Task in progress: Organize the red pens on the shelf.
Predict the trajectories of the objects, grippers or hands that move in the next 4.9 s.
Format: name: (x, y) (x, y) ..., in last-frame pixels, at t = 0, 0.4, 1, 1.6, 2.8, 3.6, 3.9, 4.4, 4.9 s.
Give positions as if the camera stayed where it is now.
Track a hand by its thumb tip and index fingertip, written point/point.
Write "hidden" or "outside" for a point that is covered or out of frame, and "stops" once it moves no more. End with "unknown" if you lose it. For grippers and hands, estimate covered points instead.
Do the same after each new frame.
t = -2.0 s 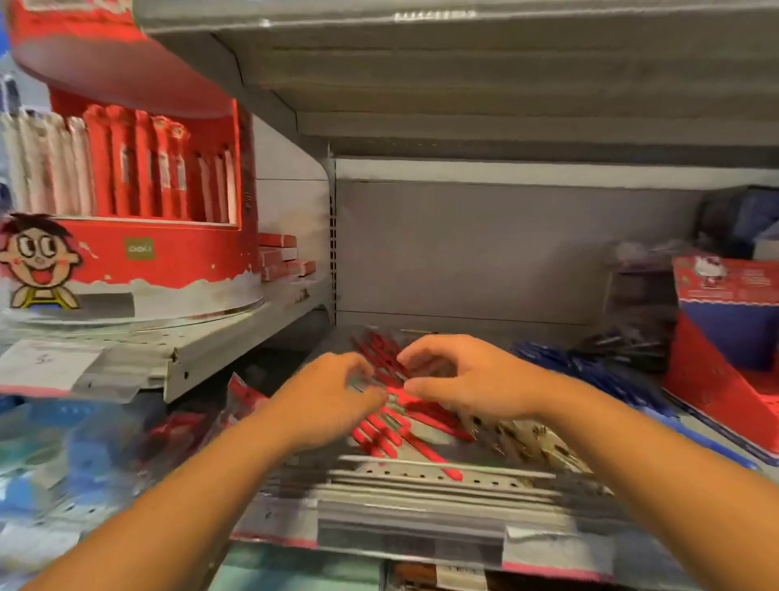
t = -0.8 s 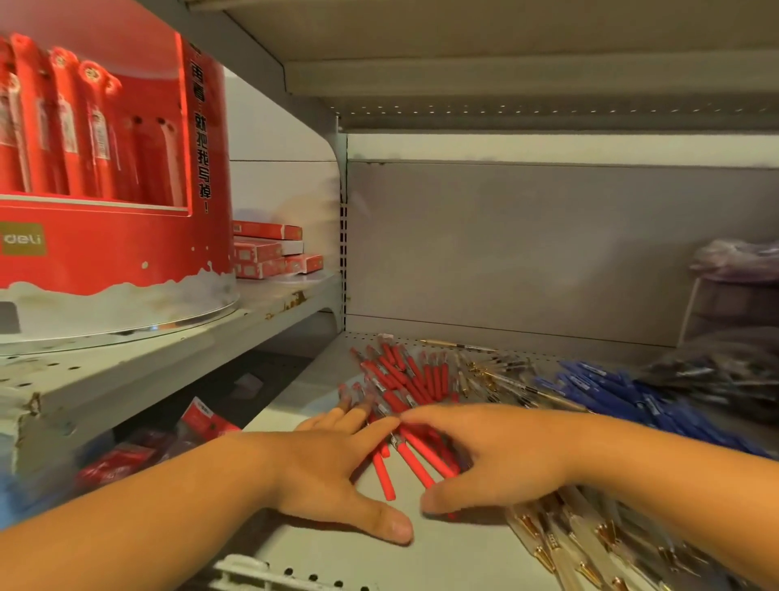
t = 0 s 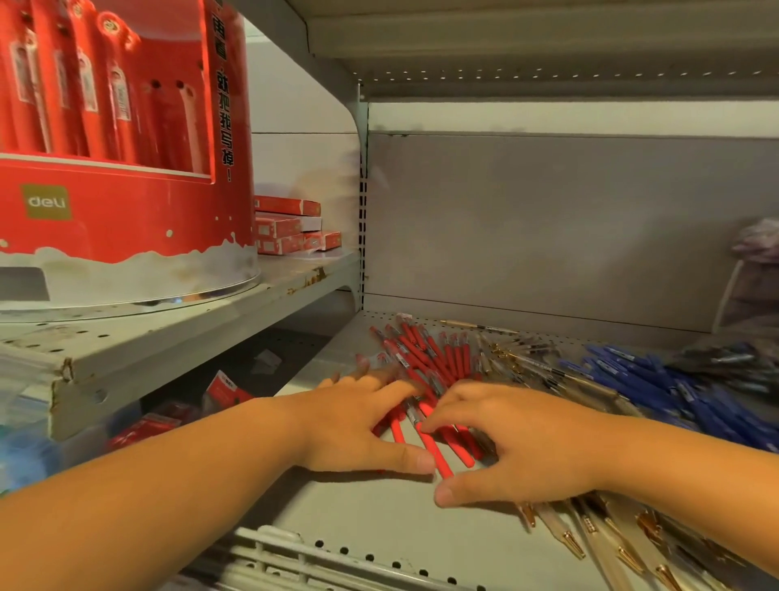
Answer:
bunch of red pens: (426, 414) (415, 411) (425, 409) (411, 405) (419, 400) (415, 405) (413, 404) (434, 398) (430, 406)
left hand: (435, 463)/(436, 392) (445, 482)/(436, 392) (429, 443)/(438, 398) (425, 355)/(410, 337) (423, 368)/(382, 344) (419, 359)/(391, 347) (441, 355)/(418, 321) (459, 467)/(432, 322) (440, 419)/(413, 321)
right hand: (431, 497)/(408, 426) (416, 413)/(412, 408) (466, 423)/(449, 433) (405, 347)/(427, 360) (398, 347)/(419, 350) (418, 344)/(423, 347) (434, 319)/(436, 321) (402, 347)/(400, 344) (399, 349)/(390, 354)

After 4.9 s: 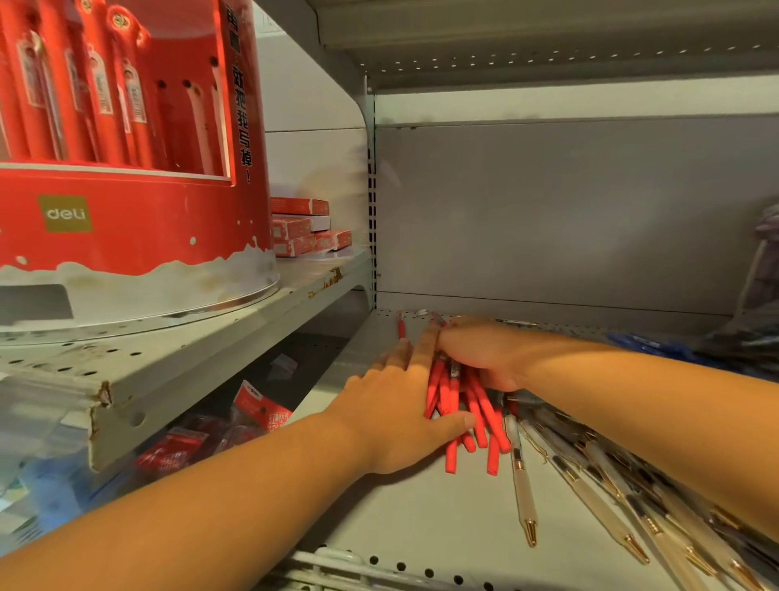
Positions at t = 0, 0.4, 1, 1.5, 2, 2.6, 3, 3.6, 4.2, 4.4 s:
bunch of red pens: (460, 406) (455, 410) (456, 413) (458, 413) (460, 405) (449, 424) (425, 411) stops
left hand: (479, 420)/(442, 320) (481, 433)/(448, 365) (503, 458)/(468, 365) (507, 462)/(489, 403) (491, 447)/(475, 378) (498, 381)/(472, 362) (411, 315)/(400, 327) (416, 322)/(402, 327) (410, 334)/(409, 339) (411, 330)/(409, 336)
right hand: (426, 349)/(417, 355) (466, 361)/(437, 345) (471, 427)/(459, 415) (526, 429)/(507, 442) (488, 391)/(485, 397) (478, 335)/(479, 343) (438, 332)/(455, 329) (466, 322)/(465, 322) (488, 328)/(488, 334) (497, 329)/(496, 343)

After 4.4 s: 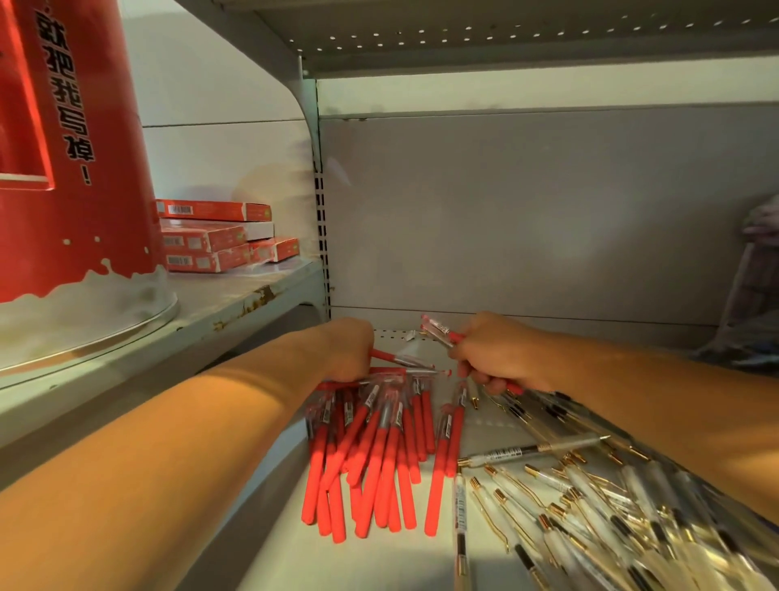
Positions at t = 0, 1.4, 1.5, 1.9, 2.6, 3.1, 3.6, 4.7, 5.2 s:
bunch of red pens: (377, 453) (390, 450) (390, 453) (386, 448) (380, 448) (404, 456) (407, 453) (392, 450) (396, 449)
left hand: (361, 357)/(360, 362) (400, 431)/(376, 442) (408, 435)/(378, 426) (382, 406)/(345, 387) (360, 350)/(331, 335) (409, 421)/(375, 397) (446, 479)/(418, 388) (416, 553)/(416, 397) (418, 548)/(430, 396)
right hand: (459, 354)/(459, 371) (414, 400)/(411, 407) (414, 397)/(415, 409) (382, 353)/(367, 354) (408, 345)/(385, 345) (445, 388)/(442, 384) (433, 488)/(424, 456) (409, 483)/(398, 412) (421, 479)/(406, 423)

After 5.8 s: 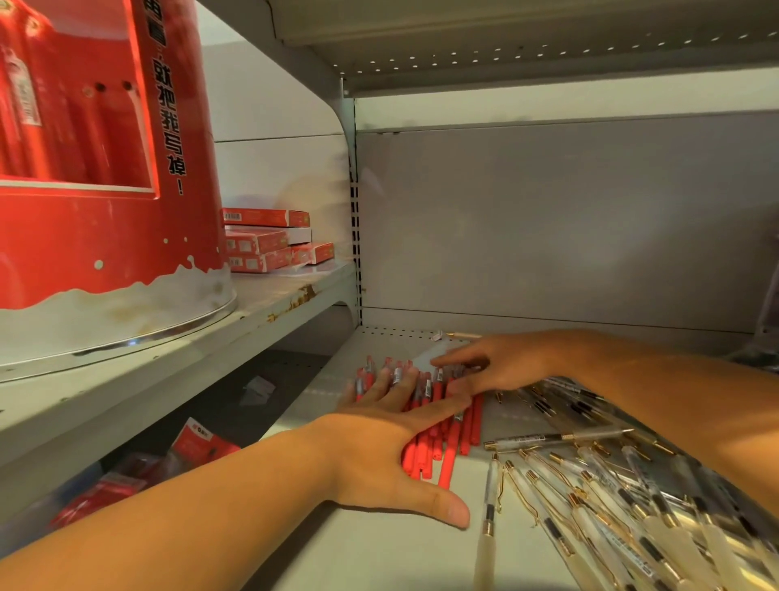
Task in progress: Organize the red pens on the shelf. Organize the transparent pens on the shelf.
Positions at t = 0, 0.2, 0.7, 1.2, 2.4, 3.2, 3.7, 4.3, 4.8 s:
bunch of red pens: (431, 426) (432, 424) (434, 429) (432, 428) (405, 452) (406, 424) stops
bunch of transparent gold-tipped pens: (602, 500) (602, 500) (602, 500) (602, 500) (602, 500) (646, 558) (662, 554) (630, 510) (623, 495)
left hand: (461, 511)/(470, 393) (464, 494)/(467, 395) (455, 469)/(462, 391) (444, 450)/(451, 384) (457, 406)/(444, 368) (523, 505)/(511, 503) (623, 522)/(596, 467) (572, 449)/(564, 435) (634, 459)/(570, 457)
right hand: (441, 389)/(425, 360) (435, 383)/(428, 362) (417, 372)/(415, 378) (471, 423)/(457, 400) (500, 430)/(475, 397) outside/(597, 486) outside/(580, 473) (572, 481)/(565, 435) (621, 432)/(610, 422)

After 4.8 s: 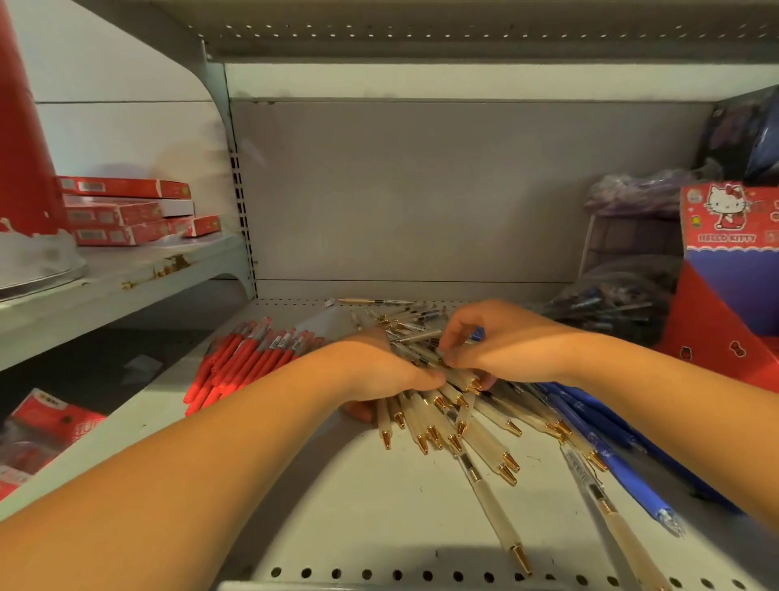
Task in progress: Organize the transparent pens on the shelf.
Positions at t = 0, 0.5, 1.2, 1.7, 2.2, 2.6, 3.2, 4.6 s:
bunch of transparent gold-tipped pens: (432, 402) (428, 399) (395, 403) (399, 408) (399, 414) (412, 397) (417, 401) (432, 388)
left hand: (447, 377)/(407, 384) (434, 373)/(411, 373) (387, 369)/(386, 365) (416, 378)/(398, 374) (440, 397)/(414, 375) (435, 471)/(417, 368) (430, 462)/(417, 378) (460, 431)/(445, 402)
right hand: (441, 358)/(434, 351) (438, 369)/(463, 378) (404, 370)/(403, 380) (419, 455)/(437, 389) (426, 421)/(443, 408) (409, 376)/(411, 364) (438, 489)/(431, 413) (479, 407)/(491, 404)

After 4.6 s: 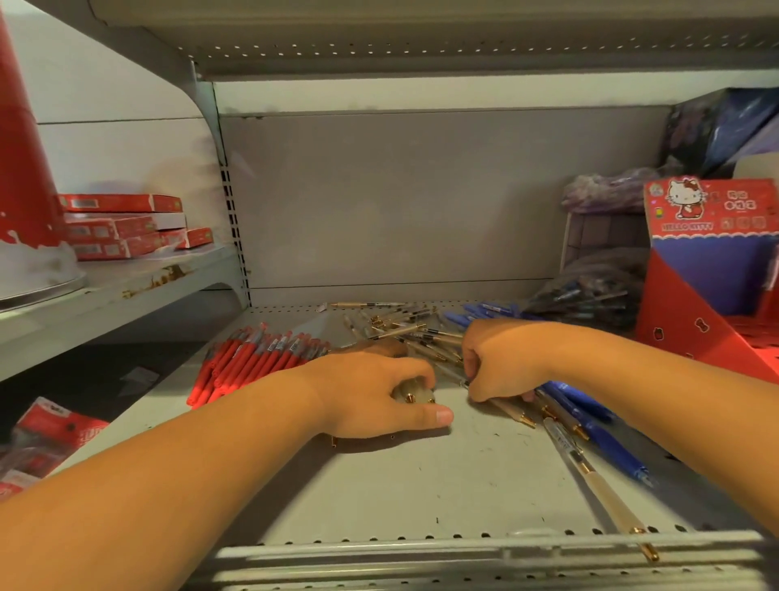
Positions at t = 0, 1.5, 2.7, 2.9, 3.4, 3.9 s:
bunch of transparent gold-tipped pens: (426, 378) (486, 367) (373, 386) (375, 384) (377, 383) (377, 391)
left hand: (453, 411)/(439, 390) (525, 370)/(470, 382) (364, 342)/(350, 355) (374, 337)/(352, 348) (384, 328)/(365, 337) (382, 335)/(387, 332)
right hand: (470, 393)/(482, 390) (500, 382)/(510, 374) (384, 345)/(390, 343) (407, 341)/(401, 339) (432, 327)/(432, 316) (437, 342)/(435, 336)

